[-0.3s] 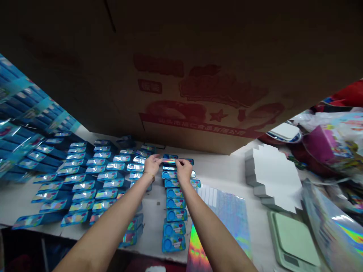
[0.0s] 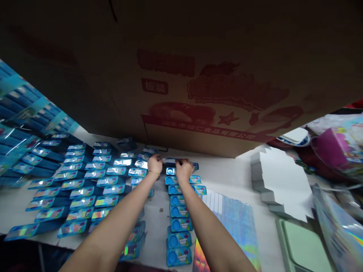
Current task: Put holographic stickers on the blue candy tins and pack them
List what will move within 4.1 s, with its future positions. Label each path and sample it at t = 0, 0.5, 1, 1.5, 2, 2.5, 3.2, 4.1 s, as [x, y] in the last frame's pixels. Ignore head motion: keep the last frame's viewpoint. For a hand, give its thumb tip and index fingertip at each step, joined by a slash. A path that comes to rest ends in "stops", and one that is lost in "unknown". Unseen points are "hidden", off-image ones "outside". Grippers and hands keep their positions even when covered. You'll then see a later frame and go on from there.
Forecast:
holographic sticker strip: hidden hidden hidden hidden [228, 207] [242, 215] [171, 171] [175, 170]
left hand: [163, 160]/[161, 155] [163, 159]/[163, 155] [222, 204]/[225, 193] [220, 195]/[220, 195] [221, 194]/[220, 196] [233, 199]/[234, 201] [164, 170]/[162, 166] [224, 208]/[226, 196]
right hand: [178, 160]/[177, 161] [181, 165]/[177, 160] [235, 202]/[232, 193] [233, 205]/[228, 202] [233, 206]/[228, 201] [263, 223]/[260, 224] [180, 170]/[178, 173] [241, 206]/[237, 199]

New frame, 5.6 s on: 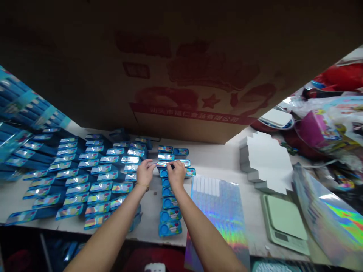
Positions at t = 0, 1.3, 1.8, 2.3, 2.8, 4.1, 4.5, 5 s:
holographic sticker strip: hidden [226, 183] [206, 188] [165, 177] [165, 173] [169, 172] stops
left hand: [156, 164]/[154, 161] [209, 189]/[213, 177] [203, 190]/[199, 181] [159, 178]/[157, 172] [160, 173]/[158, 169] [220, 189]/[220, 178] [222, 179]/[221, 180] [222, 179]/[221, 180]
right hand: [170, 163]/[168, 165] [230, 186]/[227, 186] [216, 188]/[214, 189] [174, 176]/[172, 179] [174, 173]/[173, 171] [230, 186]/[230, 178] [232, 180]/[231, 183] [233, 189]/[229, 187]

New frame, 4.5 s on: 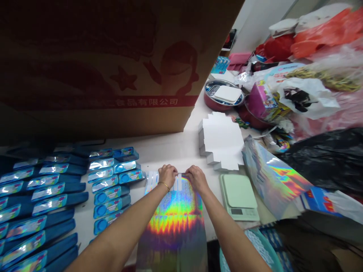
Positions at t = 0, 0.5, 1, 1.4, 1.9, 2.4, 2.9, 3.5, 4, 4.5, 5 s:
holographic sticker strip: [183, 174] [183, 179] [161, 198] [88, 203] [99, 200] [104, 197] [109, 195] stops
holographic sticker strip: hidden hidden hidden hidden hidden hidden hidden [189, 183] [162, 201] [94, 226] [108, 209]
left hand: [178, 172]/[177, 174] [178, 172]/[177, 173] [150, 203]/[152, 194] [68, 209]/[71, 200] [82, 205]/[84, 199] [89, 203]/[89, 199] [164, 220]/[169, 199] [164, 206]/[169, 183] [145, 212]/[150, 193] [62, 239]/[70, 223] [82, 218]/[84, 208]
right hand: [187, 171]/[186, 174] [187, 182]/[184, 180] [168, 201]/[168, 203] [90, 199]/[93, 201] [100, 200]/[104, 201] [106, 209]/[98, 199] [190, 185]/[188, 177] [190, 183]/[188, 182] [164, 211]/[165, 211] [84, 231]/[88, 230] [102, 212]/[104, 213]

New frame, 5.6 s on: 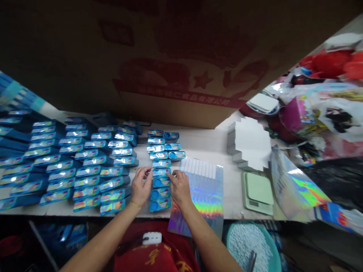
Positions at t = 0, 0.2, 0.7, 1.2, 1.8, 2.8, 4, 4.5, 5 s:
holographic sticker strip: hidden hidden [218, 170] [230, 181] [178, 188] [158, 184] [163, 182] stops
left hand: [151, 175]/[152, 168] [195, 194]/[200, 185] [192, 194]/[201, 180] [194, 196]/[202, 180] [175, 187]/[173, 183] [151, 183]/[150, 177] [190, 198]/[203, 187] [218, 168]/[218, 162] [221, 164]/[218, 165]
right hand: [173, 181]/[167, 173] [213, 179]/[207, 173] [221, 168]/[217, 164] [235, 181]/[233, 182] [188, 190]/[188, 190] [166, 182]/[166, 181] [225, 170]/[221, 168] [223, 170]/[224, 166] [228, 170]/[224, 164]

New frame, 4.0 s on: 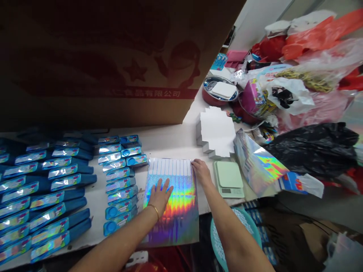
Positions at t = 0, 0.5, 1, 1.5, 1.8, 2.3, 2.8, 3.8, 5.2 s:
holographic sticker sheet: [170, 200] [170, 200] [170, 200] [170, 200] [170, 200] [170, 200] [170, 200] [174, 208] [151, 261]
holographic sticker strip: hidden [192, 164] [194, 165] [200, 175] [189, 190] [108, 222] [119, 211] [123, 208] [123, 208]
left hand: [160, 204]/[174, 188] [187, 165]/[186, 158] [190, 160]/[188, 161] [188, 162]/[188, 161] [182, 184]/[185, 181] [89, 227]/[91, 216] [105, 216]/[106, 208] [161, 184]/[153, 175] [98, 255]/[110, 247]
right hand: [194, 165]/[191, 163] [193, 165]/[193, 161] [197, 164]/[193, 159] [207, 177]/[203, 177] [202, 199]/[200, 195] [115, 219]/[114, 219] [122, 217]/[121, 207] [193, 184]/[195, 182] outside/[177, 250]

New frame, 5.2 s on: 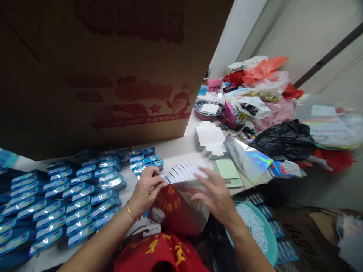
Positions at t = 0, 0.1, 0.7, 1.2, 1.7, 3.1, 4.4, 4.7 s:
holographic sticker sheet: [184, 196] [186, 193] [194, 200] [193, 194] [190, 189] stops
row of blue candy tins: [141, 171] [141, 171] [141, 171] [141, 171] [141, 171] [141, 171] [135, 178] [128, 182]
holographic sticker strip: hidden hidden hidden [173, 179] [181, 182] [149, 211] hidden hidden
left hand: [164, 182]/[166, 185] [167, 186]/[169, 188] [170, 174]/[170, 178] [174, 169]/[173, 173] [169, 165]/[170, 166] [143, 213]/[141, 210] [144, 160]/[143, 152] [139, 161]/[140, 154]
right hand: [197, 192]/[195, 176] [180, 194]/[174, 184] [216, 171]/[217, 175] [174, 176]/[169, 171] [183, 179]/[181, 180] [157, 214]/[152, 206] [142, 174]/[146, 169] unknown

